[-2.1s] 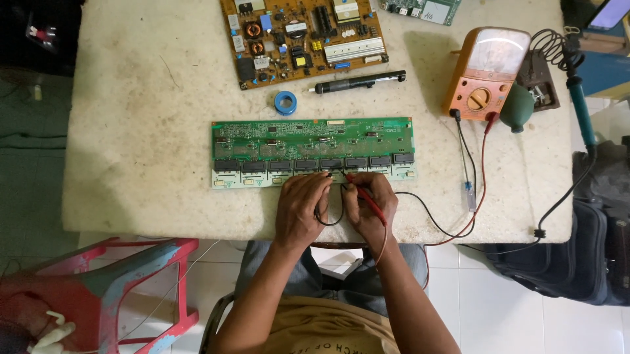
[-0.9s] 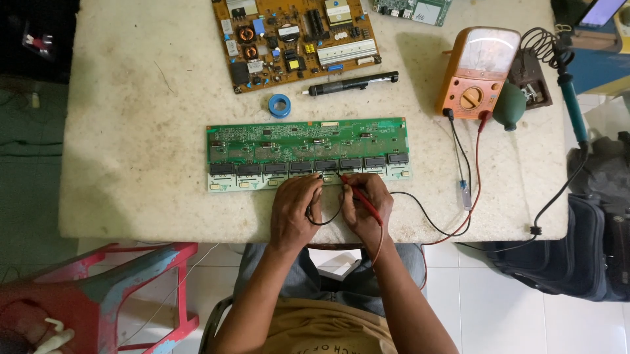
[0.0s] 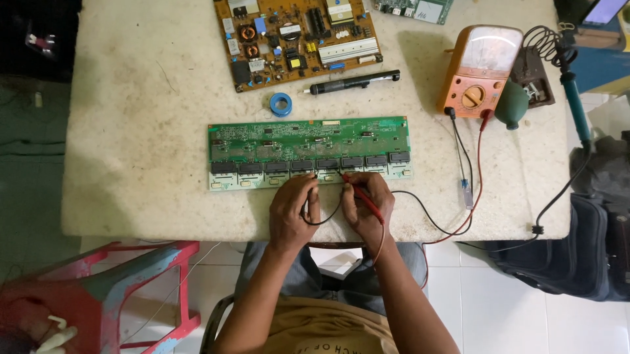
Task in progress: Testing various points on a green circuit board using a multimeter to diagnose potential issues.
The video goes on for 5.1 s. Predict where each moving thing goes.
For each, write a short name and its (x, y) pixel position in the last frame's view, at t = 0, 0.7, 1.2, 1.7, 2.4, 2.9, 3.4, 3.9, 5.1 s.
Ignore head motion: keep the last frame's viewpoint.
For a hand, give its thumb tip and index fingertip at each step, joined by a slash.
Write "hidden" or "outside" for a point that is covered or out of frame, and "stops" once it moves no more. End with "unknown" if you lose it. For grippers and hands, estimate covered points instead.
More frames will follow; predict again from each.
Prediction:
long green circuit board: (309, 152) (309, 152) (309, 152) (309, 152) (309, 152) (346, 153) (355, 155) stops
red multimeter probe: (364, 198) (364, 197) (365, 199) (364, 199) (341, 190) (376, 191) (390, 202) stops
black multimeter probe: (308, 194) (310, 192) (309, 193) (308, 193) (285, 196) (299, 196) (333, 193) stops
left hand: (315, 189)/(318, 181) (318, 189)/(319, 181) (315, 190)/(318, 181) (318, 189)/(319, 181) (293, 190)/(293, 184) (308, 193)/(307, 183) (341, 189)/(344, 186) stops
right hand: (347, 183)/(350, 183) (348, 185)/(349, 183) (348, 185)/(350, 182) (348, 186)/(350, 183) (330, 173)/(324, 159) (366, 173)/(364, 161) (370, 190)/(378, 183) stops

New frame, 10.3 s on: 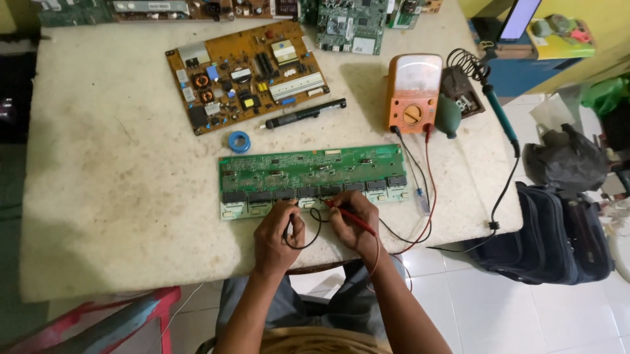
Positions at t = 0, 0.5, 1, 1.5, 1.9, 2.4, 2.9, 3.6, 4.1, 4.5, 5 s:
red multimeter probe: (352, 217) (334, 222) (323, 222) stops
black multimeter probe: (290, 218) (271, 222) (271, 225) (271, 224) (270, 223) (271, 222) (265, 224) stops
left hand: (298, 213)/(300, 212) (280, 216)/(281, 208) (282, 217)/(281, 211) (280, 217)/(282, 211) (280, 217)/(281, 211) (281, 216)/(281, 211) (275, 217)/(275, 213) (276, 215)/(278, 212) (274, 215)/(276, 213) stops
right hand: (333, 208)/(336, 204) (311, 212)/(315, 209) (304, 212)/(308, 209) stops

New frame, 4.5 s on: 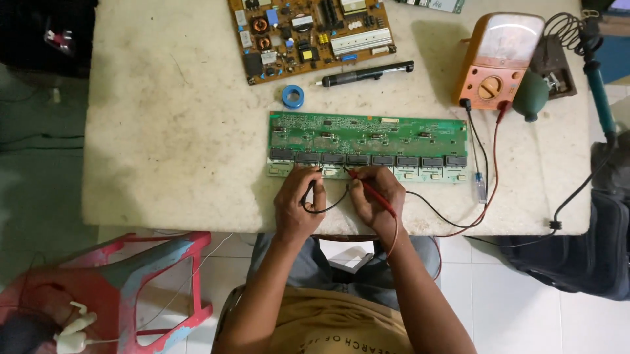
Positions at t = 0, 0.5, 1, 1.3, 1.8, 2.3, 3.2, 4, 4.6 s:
red multimeter probe: (375, 194) (375, 193) (374, 193) (375, 194) (346, 190) stops
black multimeter probe: (311, 186) (312, 185) (310, 186) (311, 187) (290, 187) stops
left hand: (319, 179)/(322, 176) (319, 178)/(322, 174) (319, 179)/(321, 176) (319, 179)/(321, 176) (303, 177)/(302, 176) stops
right hand: (355, 179)/(358, 176) (355, 180)/(358, 177) (357, 181)/(359, 177) (358, 186)/(361, 178) (327, 178)/(332, 175) stops

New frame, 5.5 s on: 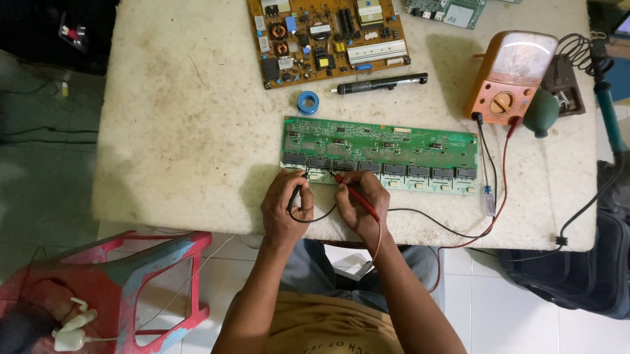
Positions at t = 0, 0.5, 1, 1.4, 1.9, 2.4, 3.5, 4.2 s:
red multimeter probe: (358, 197) (358, 197) (338, 193) stops
black multimeter probe: (296, 190) (296, 190) (280, 188) (280, 188) (283, 187) (285, 186) (281, 187) (280, 188)
left hand: (305, 183)/(307, 181) (305, 182)/(308, 181) (291, 179)/(292, 178) (290, 179)/(291, 178) (287, 184)/(288, 178) (289, 181)/(294, 180) stops
right hand: (341, 185)/(344, 183) (341, 186)/(345, 184) (318, 179)/(321, 176) (316, 184)/(318, 180) (318, 183)/(315, 176) (323, 184)/(322, 178) (316, 184)/(318, 178) (317, 183)/(319, 180)

